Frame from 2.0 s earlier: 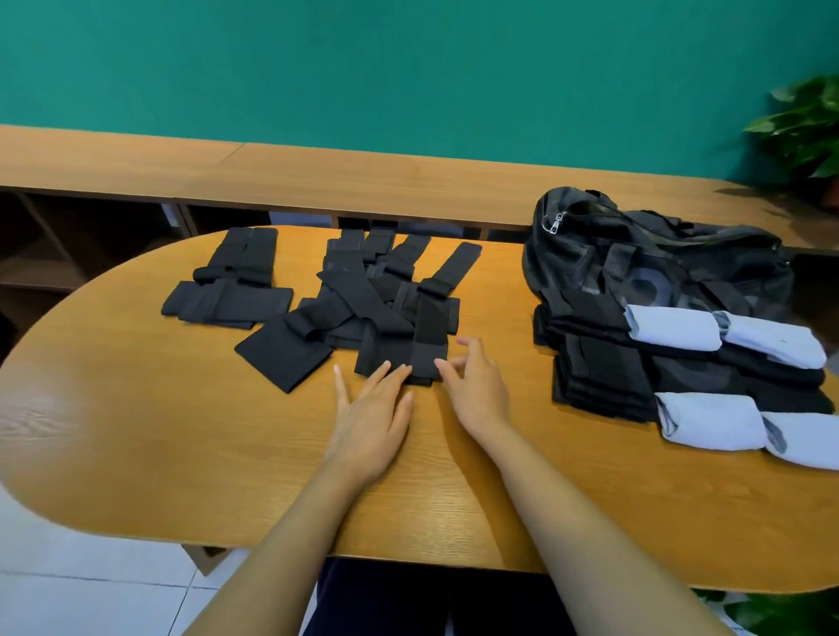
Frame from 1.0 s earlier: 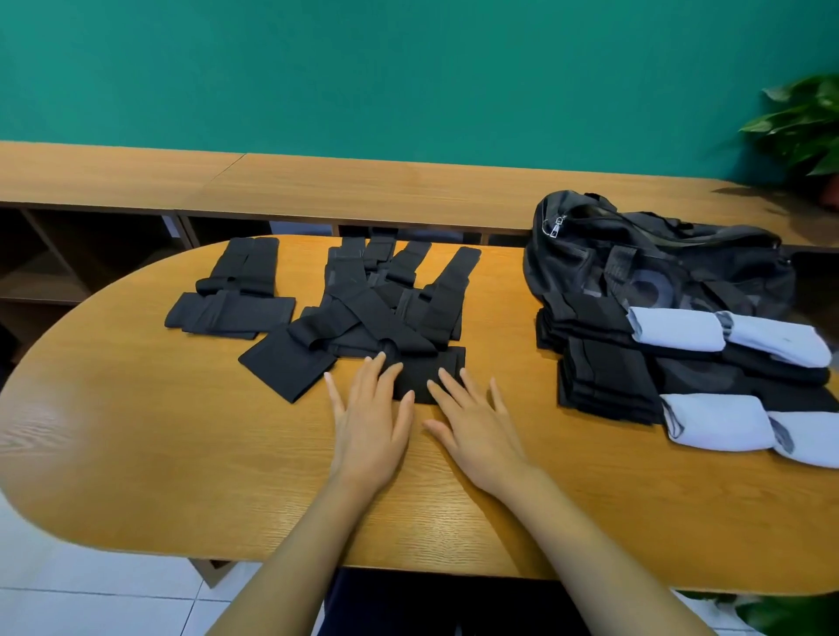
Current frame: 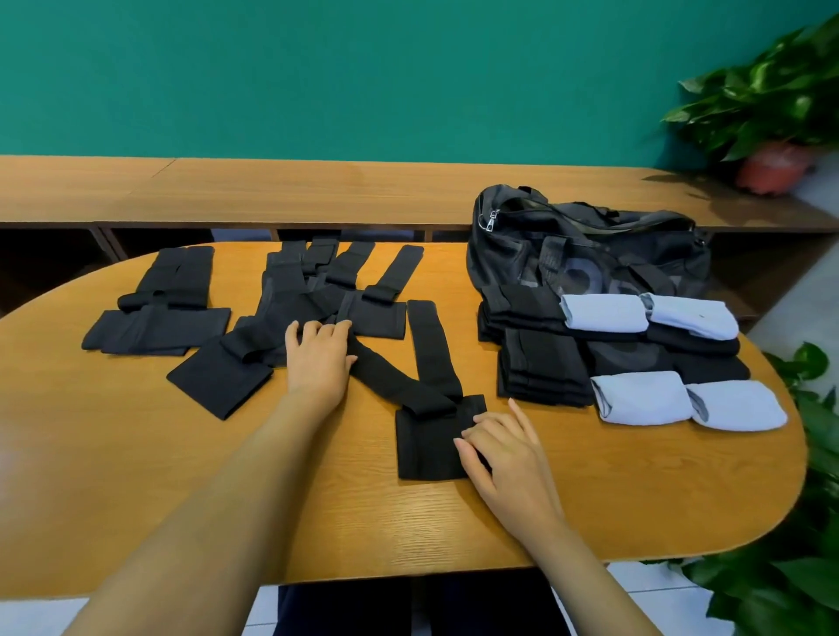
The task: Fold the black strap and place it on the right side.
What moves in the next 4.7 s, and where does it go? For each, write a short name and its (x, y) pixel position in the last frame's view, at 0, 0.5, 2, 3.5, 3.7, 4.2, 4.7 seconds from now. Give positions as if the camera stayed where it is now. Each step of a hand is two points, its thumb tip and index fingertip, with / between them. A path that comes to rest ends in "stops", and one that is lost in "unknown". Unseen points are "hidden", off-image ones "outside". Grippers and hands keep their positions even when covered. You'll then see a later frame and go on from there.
black wrist wrap strap: (439, 383) (434, 384) (435, 405) (442, 429) (443, 435) (440, 415) (439, 416)
black wrist wrap strap: (427, 417) (415, 410) (317, 424) stops
left hand: (353, 347)/(344, 312) (353, 288)/(355, 286) (427, 459)/(421, 402) (423, 463)/(422, 444) (426, 444)/(417, 427) (417, 397)/(401, 377) (445, 455)/(435, 407)
right hand: (460, 437)/(459, 444) (448, 444)/(440, 440) (451, 449)/(446, 412) (472, 451)/(470, 437) (475, 436)/(473, 422) (457, 397)/(463, 389) (450, 443)/(453, 416)

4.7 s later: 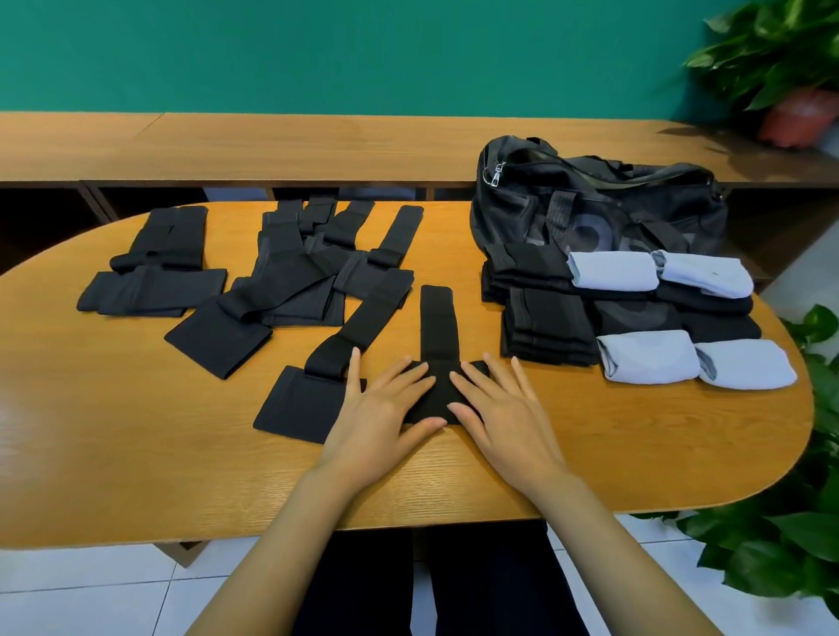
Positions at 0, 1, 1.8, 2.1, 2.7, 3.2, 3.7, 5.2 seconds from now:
black wrist wrap strap: (440, 375) (441, 383) (444, 394) (442, 399) (441, 397) (439, 399) (444, 409) (441, 333)
left hand: (446, 413)/(436, 366) (437, 408)/(429, 392) (425, 372)/(412, 358) (432, 388)/(415, 344) (444, 426)/(437, 385) (442, 428)/(435, 395) (433, 421)/(436, 404) (381, 371)/(373, 336)
right hand: (451, 401)/(454, 375) (458, 403)/(457, 386) (455, 372)/(465, 358) (454, 383)/(457, 345) (451, 424)/(447, 383) (451, 428)/(447, 388) (458, 415)/(456, 399) (437, 394)/(452, 361)

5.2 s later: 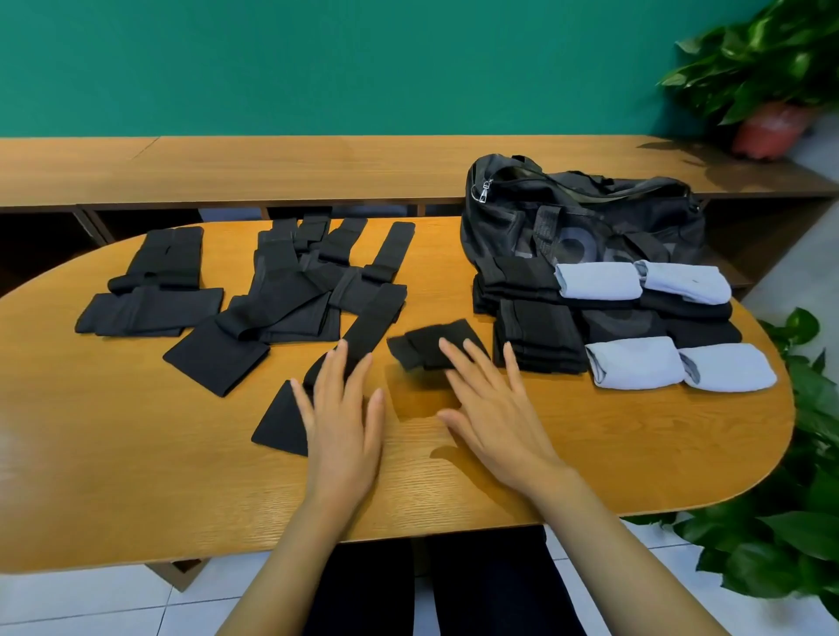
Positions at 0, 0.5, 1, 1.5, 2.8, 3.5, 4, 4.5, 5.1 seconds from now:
black wrist wrap strap: (435, 345) (517, 267) (527, 266) (520, 270) stops
black wrist wrap strap: (304, 400) (304, 400) (304, 400) (329, 406) (416, 400) (415, 402) (410, 404) (410, 397) (419, 410)
left hand: (377, 383)/(369, 350) (366, 380)/(360, 356) (365, 378)/(361, 355) (286, 378)/(298, 362) (412, 432)/(401, 405) (389, 413)/(382, 367) (403, 430)/(392, 377) (369, 363)/(366, 345) (375, 320)/(360, 301)
right hand: (433, 405)/(446, 372) (514, 288)/(526, 273) (504, 289)/(498, 289) (335, 453)/(326, 428) (450, 421)/(442, 395) (459, 405)/(462, 359) (447, 410)/(443, 372) (437, 397)/(430, 362) (425, 407)/(417, 375)

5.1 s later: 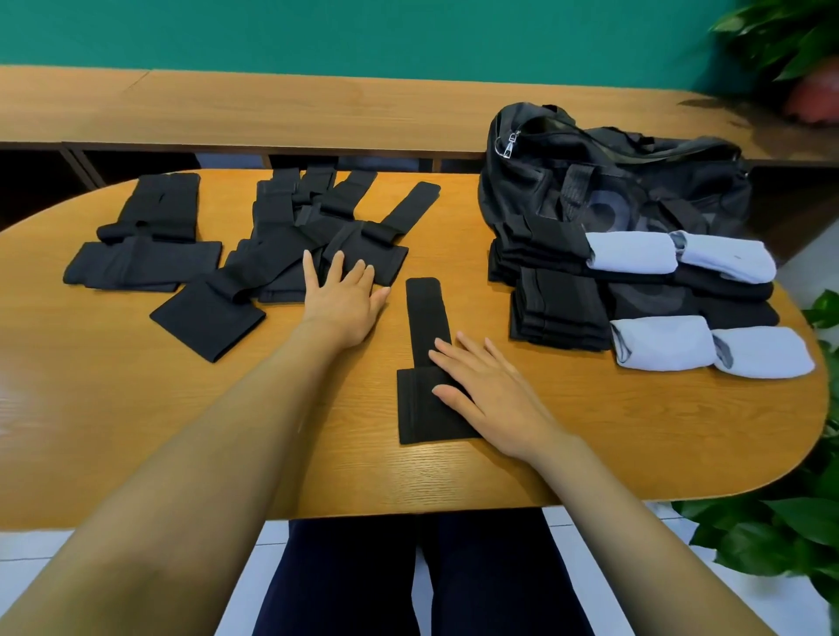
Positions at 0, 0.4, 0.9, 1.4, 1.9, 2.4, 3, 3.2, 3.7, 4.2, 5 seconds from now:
black wrist wrap strap: (434, 388) (433, 386) (433, 379) (434, 380) (436, 390) (438, 385) (430, 389) (428, 389) (429, 386) (431, 388) (435, 361)
left hand: (384, 285)/(368, 264) (420, 385)/(417, 332) (431, 429)/(426, 370) (422, 416)/(424, 377) (418, 423)/(421, 404) (409, 372)/(412, 351) (416, 383)/(406, 339) (435, 436)/(424, 364) (425, 416)/(427, 368) (429, 425)/(429, 386) (415, 352)/(387, 307)
right hand: (437, 382)/(428, 346) (446, 397)/(432, 357) (452, 419)/(450, 372) (453, 421)/(449, 380) (460, 407)/(460, 397) (464, 355)/(463, 354) (450, 374)/(442, 338) (446, 410)/(431, 368) (436, 432)/(433, 376) (448, 412)/(438, 386) (454, 338)/(458, 301)

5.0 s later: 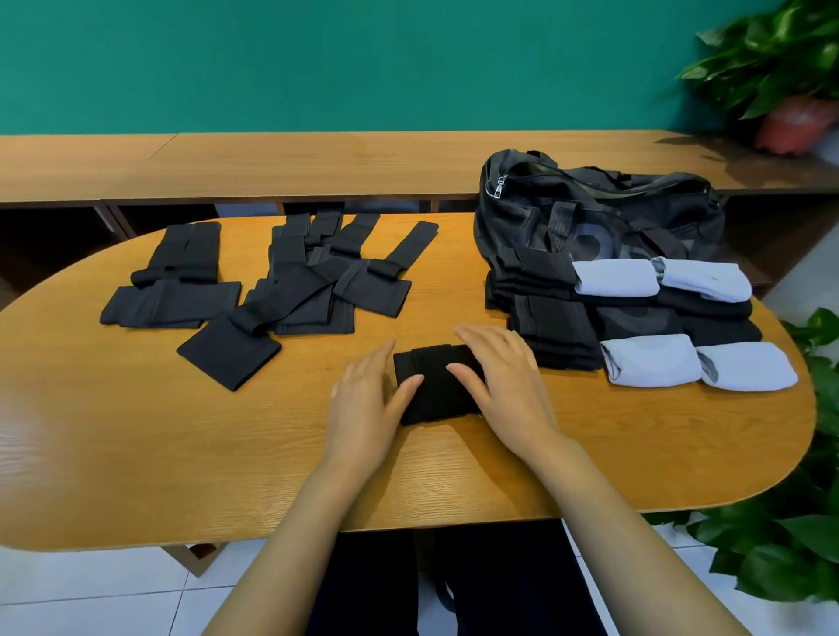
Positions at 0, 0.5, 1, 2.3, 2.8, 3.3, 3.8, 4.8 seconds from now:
black wrist wrap strap: (437, 382) (429, 375) (434, 348) (554, 310) stops
black wrist wrap strap: (376, 283) (376, 283) (376, 283) (376, 283) (376, 283) (422, 344) (428, 353) (427, 397)
left hand: (417, 374)/(391, 334) (420, 401)/(413, 368) (395, 380)/(380, 347) (369, 351)/(361, 332) (358, 336)/(344, 311) (357, 335)/(350, 349) (380, 359)/(370, 329) (410, 428)/(407, 395)
right hand: (452, 360)/(456, 326) (442, 413)/(440, 414) (439, 400)/(445, 370) (431, 342)/(435, 323) (378, 337)/(392, 304) (447, 403)/(441, 376) (452, 405)/(448, 388) (468, 416)/(458, 393)

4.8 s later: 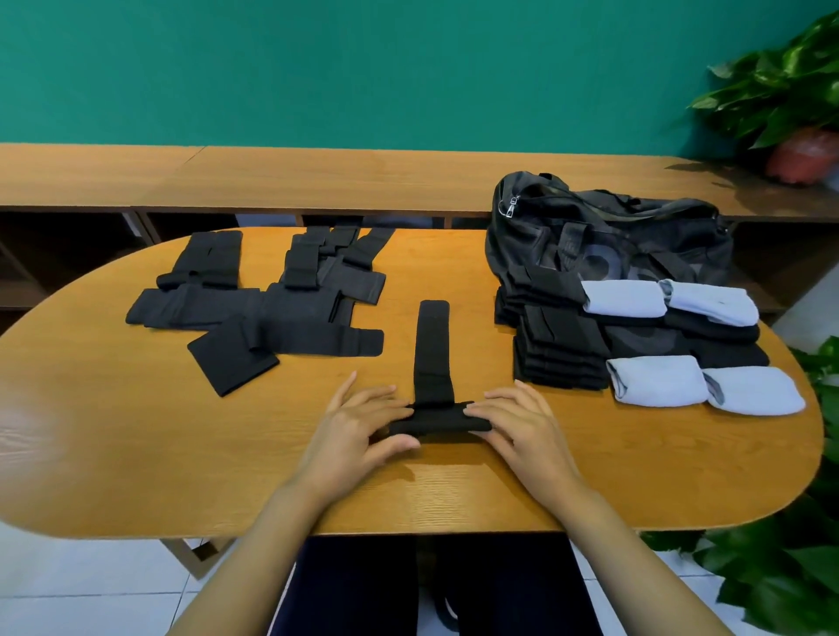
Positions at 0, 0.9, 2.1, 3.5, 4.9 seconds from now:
left hand: (419, 435)/(416, 404) (439, 442)/(423, 375) (426, 432)/(429, 411) (441, 431)/(430, 374) (435, 415)/(428, 400)
right hand: (475, 428)/(466, 405) (454, 417)/(449, 379) (459, 421)/(450, 411) (447, 404)/(441, 375) (462, 409)/(458, 393)

